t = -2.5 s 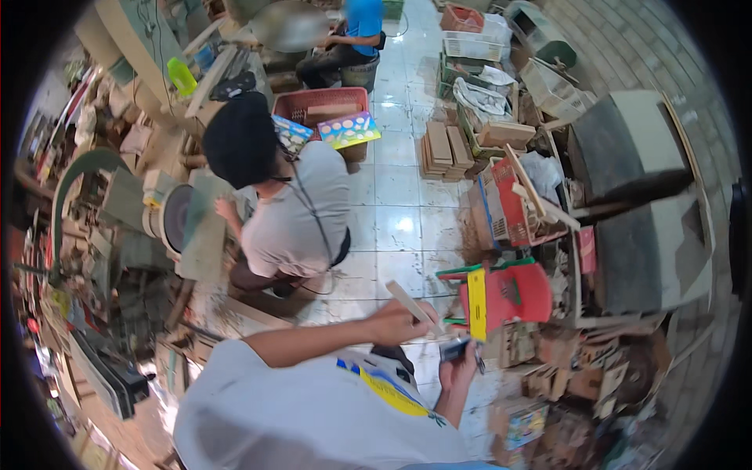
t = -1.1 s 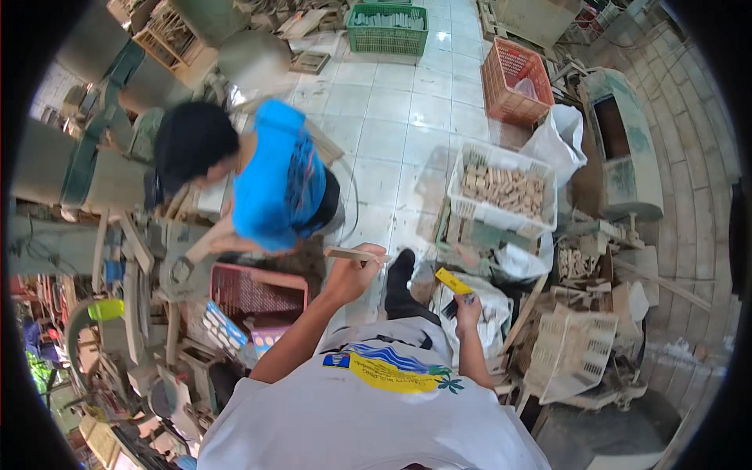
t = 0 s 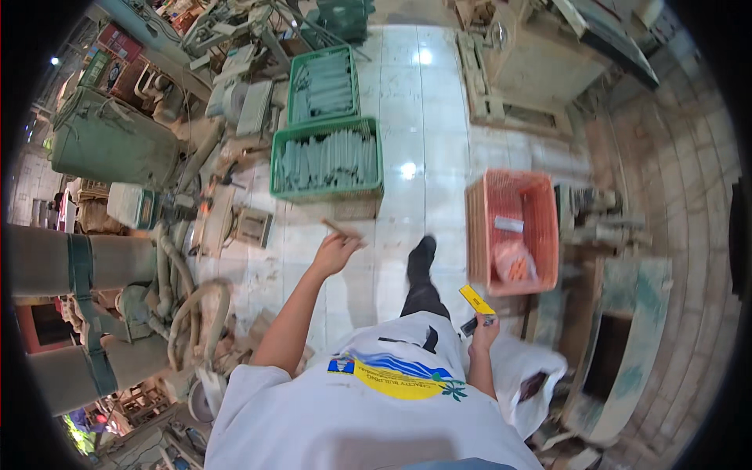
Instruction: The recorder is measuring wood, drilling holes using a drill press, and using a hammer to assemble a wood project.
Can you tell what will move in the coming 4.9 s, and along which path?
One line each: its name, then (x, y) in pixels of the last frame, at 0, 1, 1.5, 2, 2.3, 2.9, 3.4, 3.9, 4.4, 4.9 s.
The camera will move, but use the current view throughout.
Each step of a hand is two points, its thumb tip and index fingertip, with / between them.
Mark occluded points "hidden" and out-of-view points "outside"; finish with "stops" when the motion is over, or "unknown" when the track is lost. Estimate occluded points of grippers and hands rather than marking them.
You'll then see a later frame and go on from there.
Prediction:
flat wooden strip: (342, 233) outside outside outside outside outside outside outside outside outside
yellow try square with black handle: (477, 302) (445, 1) outside outside outside outside outside outside outside outside
left hand: (357, 241)/(355, 240) outside outside outside outside outside outside outside outside outside
right hand: (480, 312)/(485, 310) (494, 113)/(497, 111) outside outside outside outside outside outside outside outside

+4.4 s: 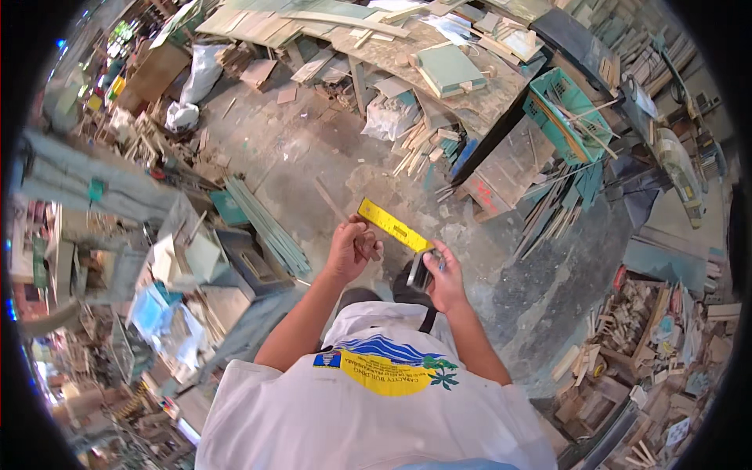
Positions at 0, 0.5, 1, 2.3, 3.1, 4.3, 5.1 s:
flat wooden strip: (336, 208) (362, 74) (415, 62) (408, 57) (411, 61) (422, 82) (423, 80)
yellow try square with black handle: (395, 227) (456, 101) (444, 92) (454, 98) (466, 105) (467, 135) (462, 139)
slim metal utility knife: (439, 261) (470, 139) (452, 118) (451, 114) (458, 125) (460, 162) (456, 166)
left hand: (364, 227)/(368, 220) (374, 85)/(377, 87) (415, 77)/(413, 66) (418, 67)/(422, 60) (417, 74)/(416, 65) (429, 84)/(428, 89) (428, 82)/(428, 87)
right hand: (423, 259)/(425, 243) (460, 128)/(473, 126) (452, 108)/(464, 109) (455, 102)/(466, 105) (458, 114)/(472, 118) (457, 153)/(467, 157) (454, 157)/(465, 161)

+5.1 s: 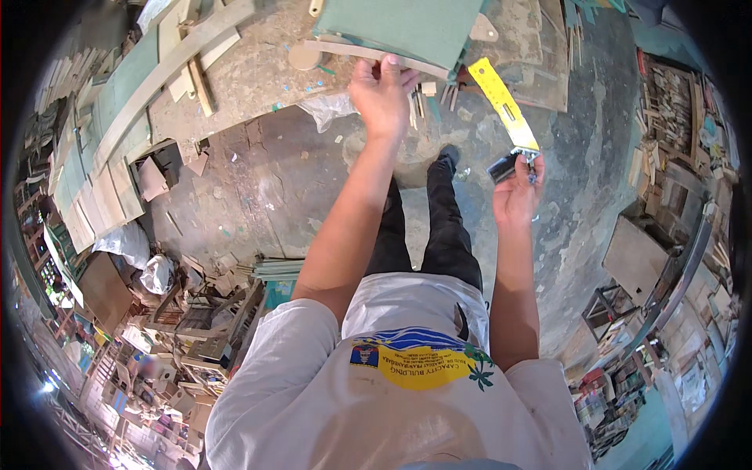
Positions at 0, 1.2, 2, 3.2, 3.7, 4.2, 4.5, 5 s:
flat wooden strip: (376, 55) (545, 217) (605, 212) (538, 391) (503, 440) (486, 451) (479, 445) (498, 421)
yellow try square with black handle: (505, 106) (539, 265) (506, 331) (483, 377) (465, 415) (472, 444) (468, 448) (457, 449)
left hand: (391, 55)/(395, 60) (537, 228)/(532, 220) (599, 213)/(600, 205) (539, 388)/(539, 386) (505, 440)/(502, 439) (487, 452)/(485, 451) (479, 446)/(479, 444) (496, 421)/(497, 420)
right hand: (521, 158)/(533, 149) (536, 289)/(546, 282) (498, 340)/(494, 343) (480, 380)/(475, 380) (463, 418)/(458, 417) (470, 446)/(466, 445) (466, 449)/(463, 449) (454, 450)/(453, 451)

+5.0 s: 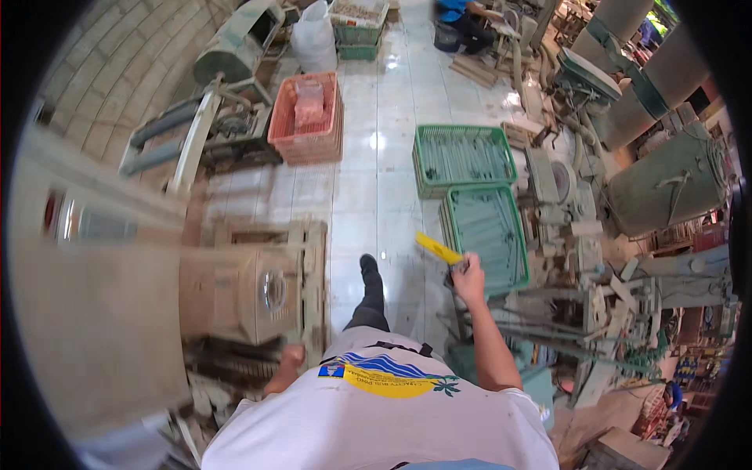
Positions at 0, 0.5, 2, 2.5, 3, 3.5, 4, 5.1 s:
flat wooden strip: (291, 335) (353, 102) outside outside outside outside outside outside
yellow try square with black handle: (439, 249) (458, 256) outside outside outside outside outside outside
left hand: (306, 356)/(301, 355) (349, 107)/(347, 114) outside outside outside outside outside outside
right hand: (457, 267)/(465, 260) (474, 268)/(484, 271) outside outside outside outside outside outside

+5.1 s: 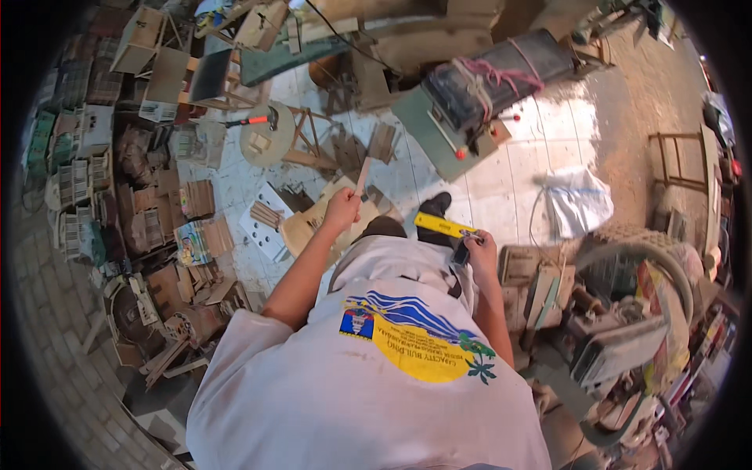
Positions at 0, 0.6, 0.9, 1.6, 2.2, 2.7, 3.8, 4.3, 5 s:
flat wooden strip: (361, 183) (365, 91) (398, 61) (374, 92) (355, 96) (360, 85) (347, 98) (422, 102) (425, 107)
yellow try square with black handle: (445, 226) (449, 202) (413, 166) (301, 131) (256, 140) stops
slim metal utility knife: (474, 237) hidden hidden (339, 134) (276, 138) (322, 115) (278, 119) stops
left hand: (357, 197)/(357, 202) (353, 111)/(355, 114) (392, 74)/(393, 73) (374, 107)/(373, 101) (357, 110)/(356, 107) (360, 107)/(361, 104) (360, 103)/(360, 103) (426, 101)/(424, 101) (417, 108)/(413, 104)
right hand: (468, 233)/(472, 227) (475, 214)/(476, 213) (436, 193)/(443, 185) (340, 131)/(341, 112) (276, 143)/(281, 129) (325, 113)/(320, 97) (336, 116)/(340, 111) (462, 151)/(464, 145) (496, 165)/(497, 168)

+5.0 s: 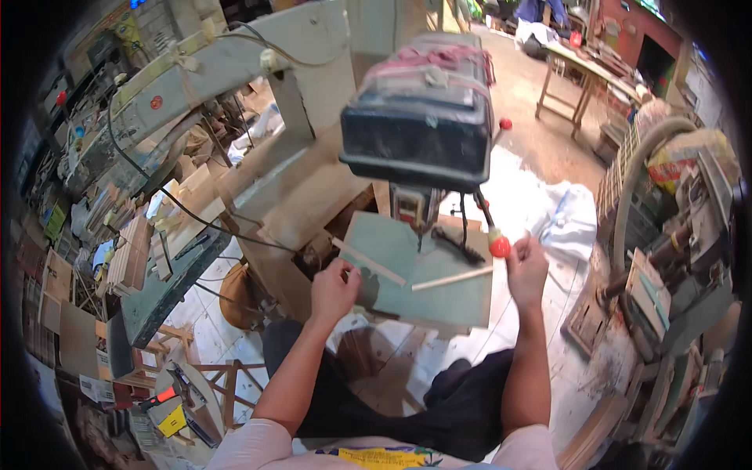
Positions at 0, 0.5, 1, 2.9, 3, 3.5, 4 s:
flat wooden strip: (369, 262) (369, 262) (362, 260) (387, 252) stops
left hand: (359, 272)/(351, 271) (289, 318)/(285, 317) (369, 269)/(370, 255) (400, 260)/(402, 247) (359, 236)/(355, 229) (345, 254)/(357, 261) (349, 264)/(361, 270)
right hand: (508, 248)/(512, 250) (486, 202)/(487, 195) (465, 287)/(457, 255) (559, 215)/(549, 202) (553, 228)/(543, 224) (485, 275)/(487, 273) (492, 277)/(493, 273)

